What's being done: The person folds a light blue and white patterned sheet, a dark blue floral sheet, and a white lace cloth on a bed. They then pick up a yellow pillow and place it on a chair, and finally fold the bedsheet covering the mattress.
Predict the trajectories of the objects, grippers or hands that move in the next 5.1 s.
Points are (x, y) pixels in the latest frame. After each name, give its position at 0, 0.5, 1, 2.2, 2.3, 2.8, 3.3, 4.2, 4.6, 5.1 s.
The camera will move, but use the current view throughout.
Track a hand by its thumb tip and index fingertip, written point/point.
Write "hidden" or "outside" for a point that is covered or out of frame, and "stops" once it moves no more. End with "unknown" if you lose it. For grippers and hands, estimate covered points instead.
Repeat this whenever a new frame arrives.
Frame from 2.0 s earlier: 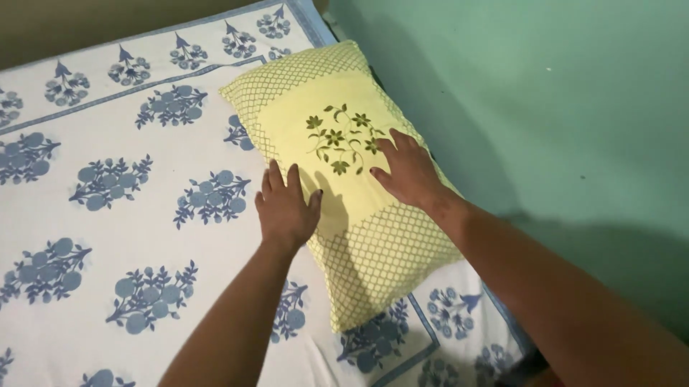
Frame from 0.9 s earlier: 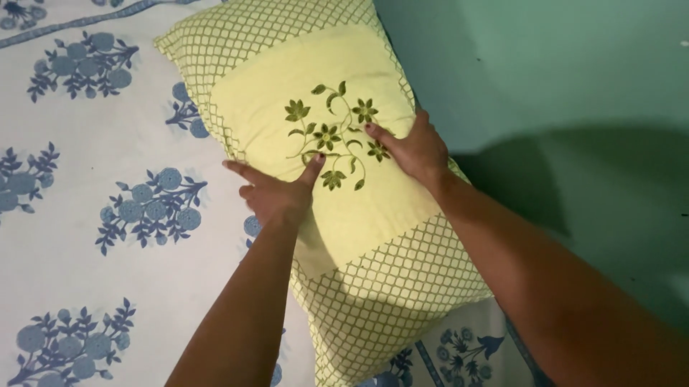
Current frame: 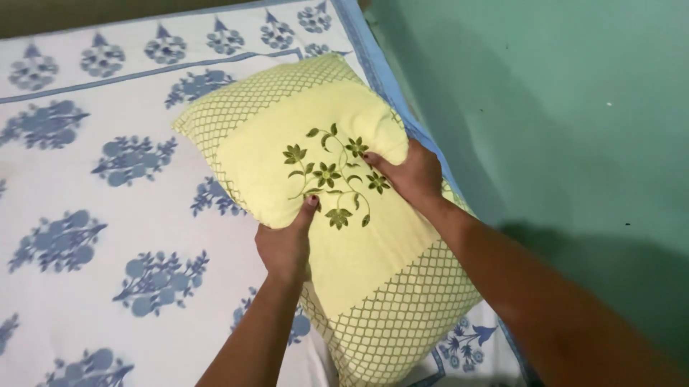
yellow embroidered pillow: (328, 204) (256, 189) (123, 252) outside outside hidden hidden hidden hidden hidden
left hand: (315, 199)/(293, 192) (233, 192)/(211, 191) (73, 253)/(108, 253) outside outside unknown
right hand: (364, 158)/(396, 130) (299, 117)/(340, 95) (157, 134)/(222, 88) outside outside unknown

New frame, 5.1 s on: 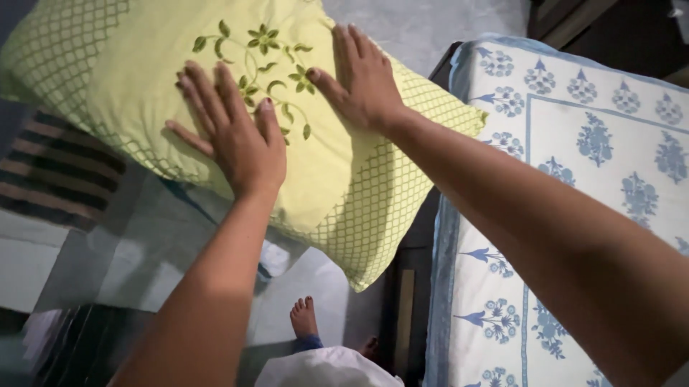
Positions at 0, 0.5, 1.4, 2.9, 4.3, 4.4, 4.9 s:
left hand: (258, 98)/(208, 61) (372, 102)/(364, 44) (455, 102)/(483, 55) (546, 358)/(589, 356) outside/(580, 382) outside/(580, 380) outside
right hand: (311, 73)/(342, 22) (385, 97)/(416, 43) (482, 117)/(531, 83) outside outside outside outside

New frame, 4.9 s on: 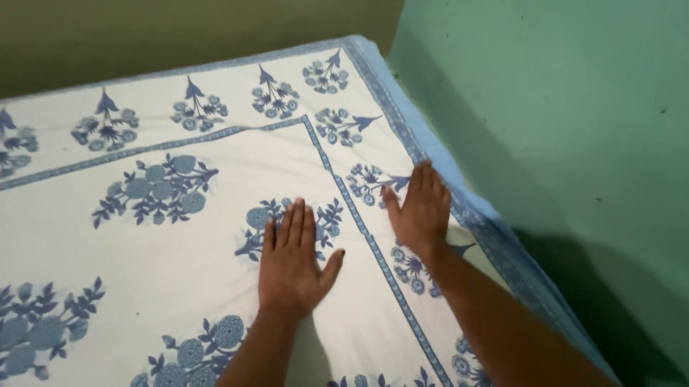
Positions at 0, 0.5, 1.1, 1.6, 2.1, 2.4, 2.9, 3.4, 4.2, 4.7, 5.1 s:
white bedsheet with blue floral print: (210, 247) (203, 254) (211, 252) (222, 251) (227, 246) (218, 249) (205, 261) (195, 261) (159, 290) (130, 302) (163, 296)
left hand: (338, 250)/(305, 204) (343, 241)/(313, 194) (343, 238)/(315, 191) (343, 234)/(338, 195) (345, 217)/(338, 196) (351, 248)/(340, 224) (358, 279)/(351, 256) (290, 237)/(303, 214) (288, 270)/(291, 246) (327, 291)/(327, 283) (283, 274)/(292, 269)
right hand: (386, 189)/(421, 163) (416, 158)/(449, 149) (411, 179)/(413, 172) (370, 248)/(371, 238) (374, 243)/(382, 233) (379, 221)/(386, 225) (349, 192)/(354, 188) (334, 245)/(321, 234) (353, 259)/(344, 241) (336, 294)/(328, 278) (374, 330)/(369, 313)

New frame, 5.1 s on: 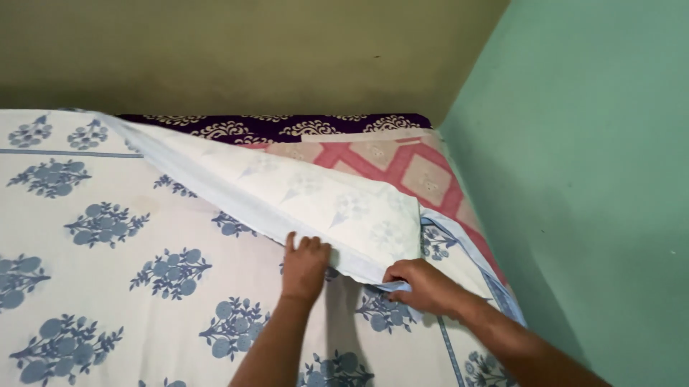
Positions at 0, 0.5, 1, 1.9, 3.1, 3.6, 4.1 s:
white bedsheet with blue floral print: (215, 263) (230, 263) (223, 268) (218, 288) (297, 304) (292, 305) (296, 288)
left hand: (317, 257)/(325, 254) (309, 270)/(314, 264) (310, 288)/(316, 286) (317, 309)/(320, 310) (401, 383)/(406, 382) outside unknown
right hand: (390, 300)/(387, 287) (447, 307)/(437, 303) (428, 274)/(421, 273) (473, 240)/(466, 226) (535, 316)/(536, 316) (539, 341)/(538, 341) (463, 270)/(467, 271)

